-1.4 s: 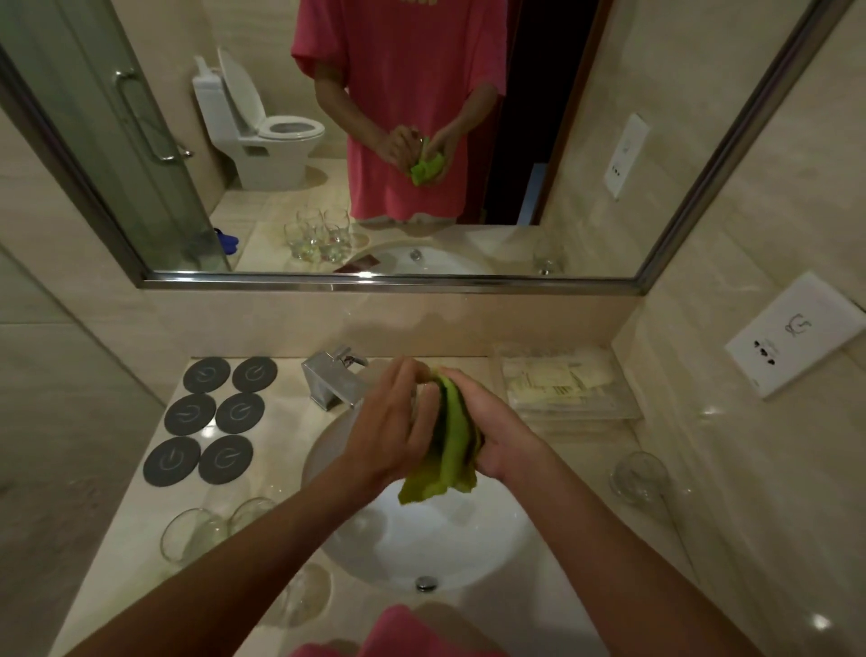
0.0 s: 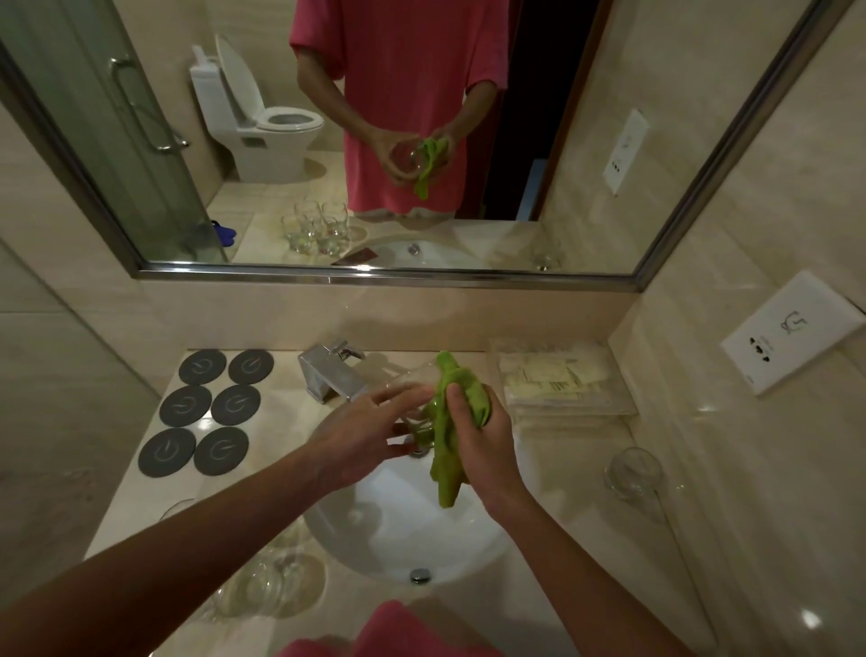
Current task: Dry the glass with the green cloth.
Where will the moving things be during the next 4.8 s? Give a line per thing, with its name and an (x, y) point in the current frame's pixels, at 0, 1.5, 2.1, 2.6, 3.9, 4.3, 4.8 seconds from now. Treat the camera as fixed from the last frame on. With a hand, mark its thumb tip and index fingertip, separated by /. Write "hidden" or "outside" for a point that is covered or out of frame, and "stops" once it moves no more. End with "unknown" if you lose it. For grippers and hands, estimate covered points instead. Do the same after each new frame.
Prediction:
green cloth: (456, 420) (451, 435) (448, 445) (458, 446) (464, 406) (459, 395) (447, 413)
left hand: (435, 395)/(438, 398) (417, 384)/(417, 401) (430, 382)/(425, 405) (438, 397)/(425, 389) (429, 381)/(436, 410) (427, 393)/(437, 422) (401, 370)/(407, 398)
right hand: (450, 385)/(445, 387) (432, 374)/(429, 380) (442, 388)/(422, 390) (447, 381)/(429, 390) (447, 365)/(444, 361) (427, 391)/(452, 368) (419, 411)/(438, 372)

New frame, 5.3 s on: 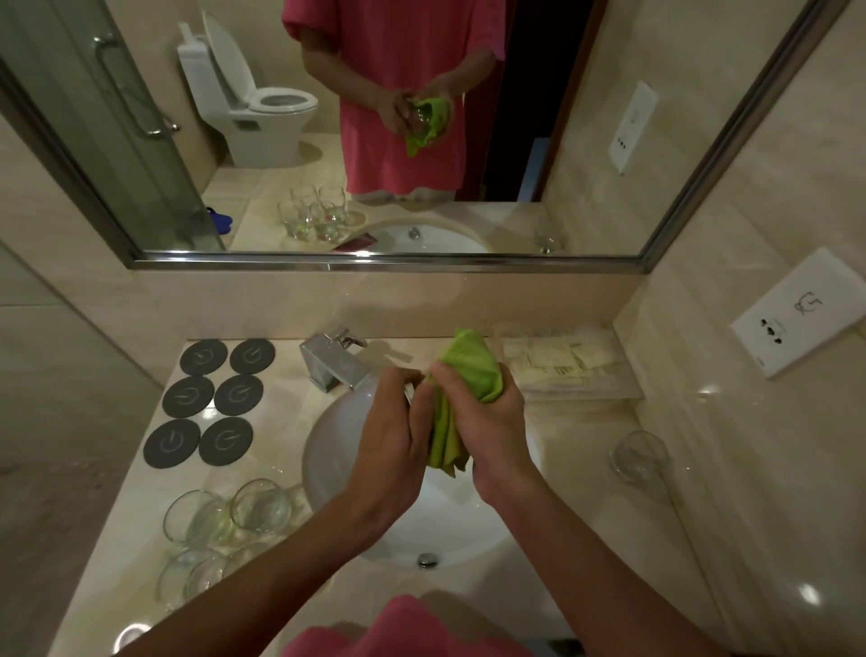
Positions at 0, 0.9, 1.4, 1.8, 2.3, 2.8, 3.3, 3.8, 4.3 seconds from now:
green cloth: (463, 393) (468, 409) (468, 411) (470, 413) (463, 402) (473, 407) (489, 405) (456, 409) (451, 393)
clear drinking glass: (426, 404) (426, 411) (423, 416) (428, 417) (418, 426) (430, 418) (425, 422) (413, 411) (414, 409)
left hand: (426, 379)/(432, 391) (453, 421)/(437, 378) (447, 415)/(441, 387) (455, 449)/(439, 378) (436, 391)/(431, 413) (455, 445)/(450, 396) (443, 470)/(437, 394) (440, 438)/(419, 373) (435, 441)/(419, 361)
right hand: (433, 363)/(454, 359) (448, 368)/(445, 375) (435, 383)/(447, 367) (471, 363)/(453, 372) (438, 382)/(457, 359) (461, 366)/(453, 366) (491, 367)/(475, 373) (448, 381)/(445, 369) (420, 395)/(441, 344)

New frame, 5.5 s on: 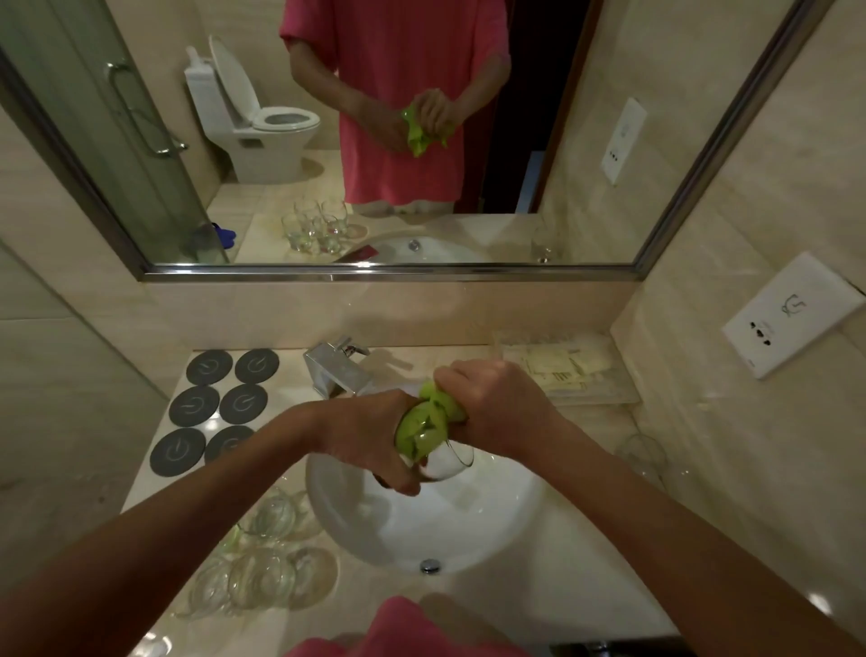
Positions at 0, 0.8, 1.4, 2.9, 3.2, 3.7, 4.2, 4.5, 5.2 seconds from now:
green cloth: (428, 420) (434, 407) (434, 417) (473, 365) (445, 351) (444, 369) (459, 402) (556, 416) (740, 468)
clear drinking glass: (436, 440) (417, 407) (416, 395) (389, 367) (407, 355) (399, 342) (433, 363) (503, 398) (598, 463)
left hand: (415, 485)/(423, 448) (411, 445)/(421, 402) (414, 419)/(416, 353) (418, 401)/(390, 343) (451, 372)/(414, 329) (436, 334)/(406, 322) (463, 389)/(427, 343) (517, 435)/(498, 377) (601, 490)/(603, 436)
right hand: (422, 404)/(443, 386) (458, 428)/(424, 390) (425, 434)/(405, 385) (462, 360)/(466, 336) (451, 328)/(448, 315) (445, 349)/(438, 333) (465, 363)/(451, 369) (541, 397)/(547, 391) (747, 476)/(747, 465)

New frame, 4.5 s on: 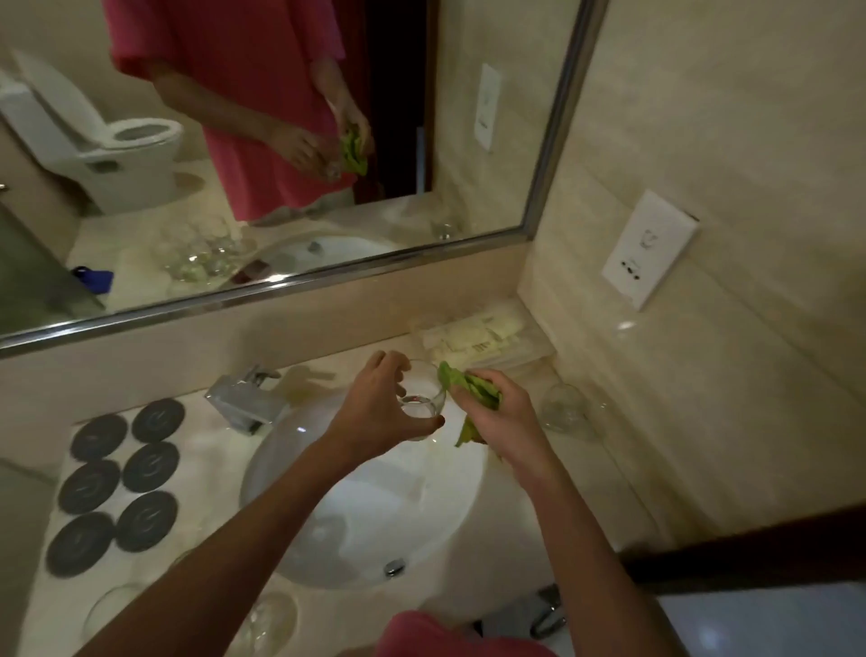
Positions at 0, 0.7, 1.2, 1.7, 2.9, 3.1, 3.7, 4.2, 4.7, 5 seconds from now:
green cloth: (471, 396) (641, 396) (646, 389) (603, 388) (277, 482) (288, 446) (344, 446) (365, 428) (343, 481) (332, 450)
clear drinking glass: (419, 390) (530, 422) stops
clear drinking glass: hidden hidden hidden hidden (179, 583) (179, 585) (227, 484) (299, 469) (283, 484) (280, 484)
left hand: (440, 423)/(411, 370) (537, 447)/(530, 396) (532, 448)/(529, 403) (516, 432)/(509, 393) (241, 580)/(204, 531) (239, 579)/(210, 533) (239, 453)/(241, 462) (288, 441)/(310, 463) (303, 419)/(307, 434) (303, 437)/(300, 445)
right hand: (452, 381)/(459, 373) (647, 402)/(647, 391) (655, 389)/(652, 381) (614, 385)/(614, 376) (254, 439)/(277, 430) (293, 447)/(294, 432) (343, 444)/(318, 402) (370, 430)/(338, 382) (316, 427)/(310, 420) (314, 450)/(316, 423)

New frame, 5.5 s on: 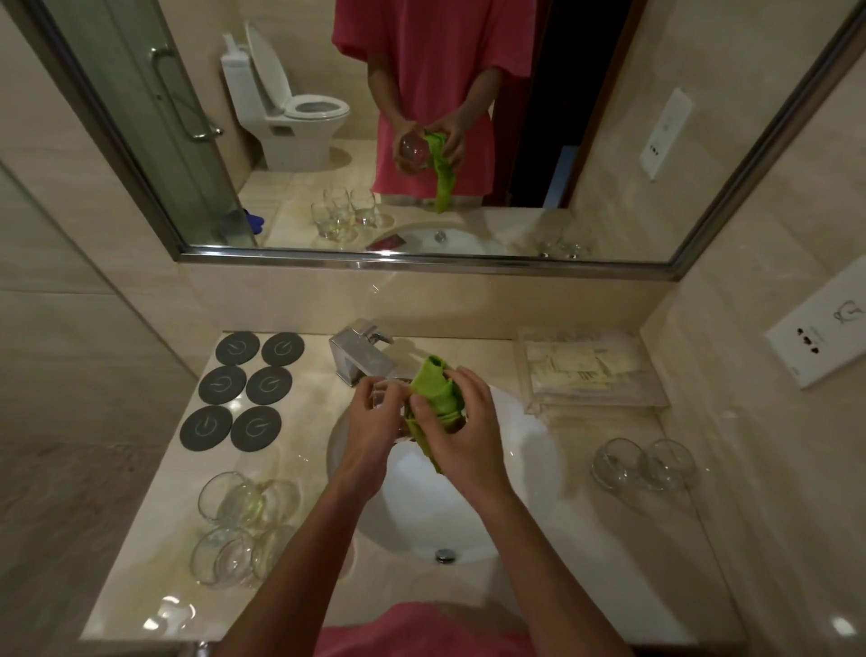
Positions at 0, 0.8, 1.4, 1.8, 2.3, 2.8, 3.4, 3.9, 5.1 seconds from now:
green cloth: (434, 404) (453, 415) (441, 390) (463, 447) (469, 383) (488, 404) (477, 402) (488, 371) (474, 403)
clear drinking glass: (406, 410) (423, 405) (413, 404) (449, 403) (440, 396) (457, 375) (444, 384) (450, 375) (448, 364)
left hand: (405, 389)/(403, 388) (428, 387)/(425, 389) (411, 366)/(428, 389) (465, 404)/(455, 368) (430, 357)/(439, 387) (474, 379)/(458, 363) (448, 357)/(457, 370) (442, 333)/(478, 349) (460, 350)/(451, 343)
right hand: (416, 395)/(442, 366) (433, 371)/(439, 375) (416, 393)/(435, 359) (441, 357)/(433, 382) (443, 370)/(457, 365) (493, 359)/(479, 370) (477, 353)/(467, 356) (464, 359)/(477, 330) (456, 329)/(435, 361)

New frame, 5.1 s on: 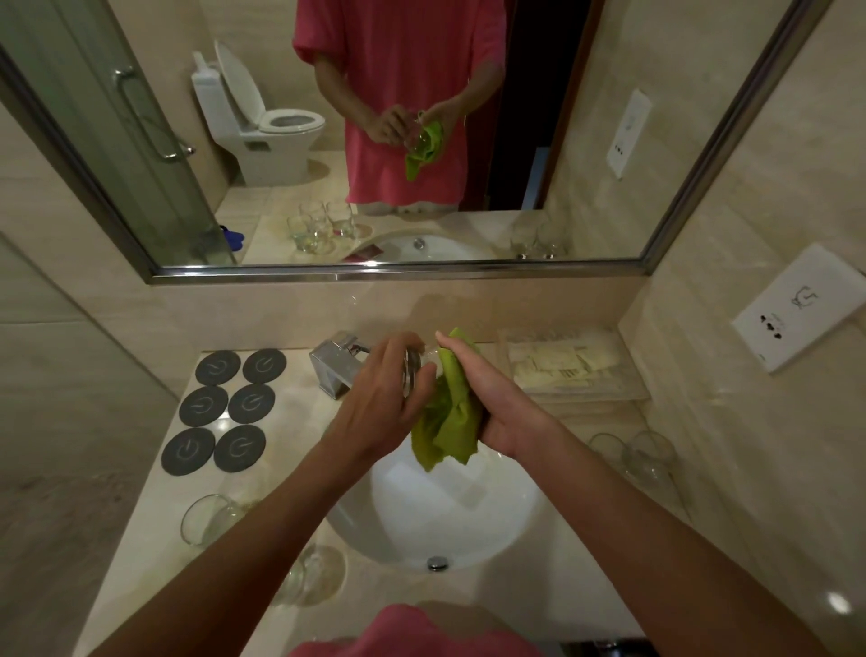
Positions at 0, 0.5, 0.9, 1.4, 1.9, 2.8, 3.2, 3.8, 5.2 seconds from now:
green cloth: (449, 409) (446, 360) (439, 388) (454, 360) (452, 376) (440, 381) (460, 395) (447, 398) (475, 390)
left hand: (431, 358)/(423, 351) (396, 337)/(406, 359) (408, 359)/(417, 377) (402, 333)/(410, 359) (400, 328)/(403, 358) (403, 345)/(411, 369) (408, 335)/(423, 361) (405, 318)/(414, 350) (374, 363)/(393, 373)
right hand: (427, 337)/(409, 370) (410, 377)/(446, 342) (404, 402)/(429, 342) (421, 340)/(439, 323) (452, 306)/(447, 294) (409, 403)/(442, 324) (437, 362)/(449, 338) (445, 323)/(439, 331) (479, 326)/(471, 342)

